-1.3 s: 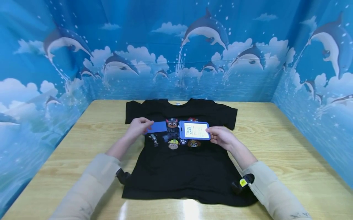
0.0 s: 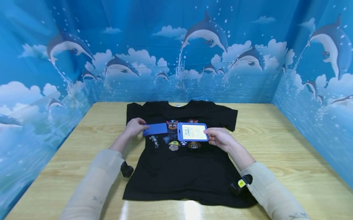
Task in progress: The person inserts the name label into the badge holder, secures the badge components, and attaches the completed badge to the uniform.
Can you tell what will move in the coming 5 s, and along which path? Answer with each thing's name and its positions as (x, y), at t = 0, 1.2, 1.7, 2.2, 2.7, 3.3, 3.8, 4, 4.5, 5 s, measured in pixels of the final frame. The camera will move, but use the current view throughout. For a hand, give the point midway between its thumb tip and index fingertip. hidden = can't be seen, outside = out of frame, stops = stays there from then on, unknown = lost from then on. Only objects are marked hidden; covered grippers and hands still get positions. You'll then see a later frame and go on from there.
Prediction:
blue badge back cover: (155, 129) (155, 129) (155, 129) (154, 128) (154, 128) (152, 128) (150, 124) (149, 121) (153, 124) (158, 126)
left hand: (146, 125) (145, 127) (146, 128) (146, 128) (144, 126) (141, 123) (138, 118) (137, 117) (141, 118) (146, 119)

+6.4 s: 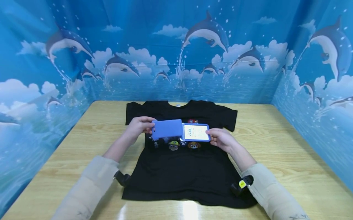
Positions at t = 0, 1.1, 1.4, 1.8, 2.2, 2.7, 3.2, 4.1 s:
blue badge back cover: (167, 129) (170, 133) (170, 133) (171, 134) (169, 134) (169, 135) (171, 134) (173, 135)
left hand: (155, 122) (158, 125) (159, 126) (159, 127) (158, 127) (158, 128) stops

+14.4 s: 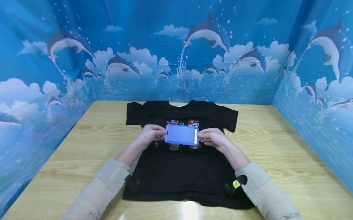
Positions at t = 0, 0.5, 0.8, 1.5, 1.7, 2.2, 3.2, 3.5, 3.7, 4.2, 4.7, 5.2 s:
blue badge back cover: (180, 135) (179, 136) (181, 136) (179, 136) (179, 136) (181, 131) (187, 133) stops
left hand: (165, 132) (166, 132) (167, 133) (165, 132) (165, 132) (166, 127) (156, 134) (156, 137) (156, 138) (155, 141) (154, 141) (157, 136)

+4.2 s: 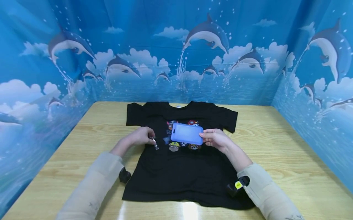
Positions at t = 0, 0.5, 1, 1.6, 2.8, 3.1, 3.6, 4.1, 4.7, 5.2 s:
blue badge holder frame with name card: (187, 134) (188, 134) (188, 135) (188, 135) (186, 136) (187, 136) (187, 135) (188, 137) (189, 141) (190, 143)
blue badge back cover: (187, 134) (188, 134) (188, 135) (188, 135) (186, 136) (187, 136) (187, 135) (188, 137) (189, 141) (190, 143)
small metal badge clip: (155, 144) (156, 145) (159, 138) (165, 134) (167, 133) (168, 132) (168, 131) (171, 131) (176, 133) (178, 133)
left hand: (155, 141) (153, 141) (157, 136) (161, 132) (165, 132) (166, 132) (166, 130) (169, 129) (174, 131) (177, 130)
right hand: (199, 135) (199, 135) (200, 136) (200, 136) (198, 137) (199, 136) (199, 136) (199, 139) (195, 139) (184, 136)

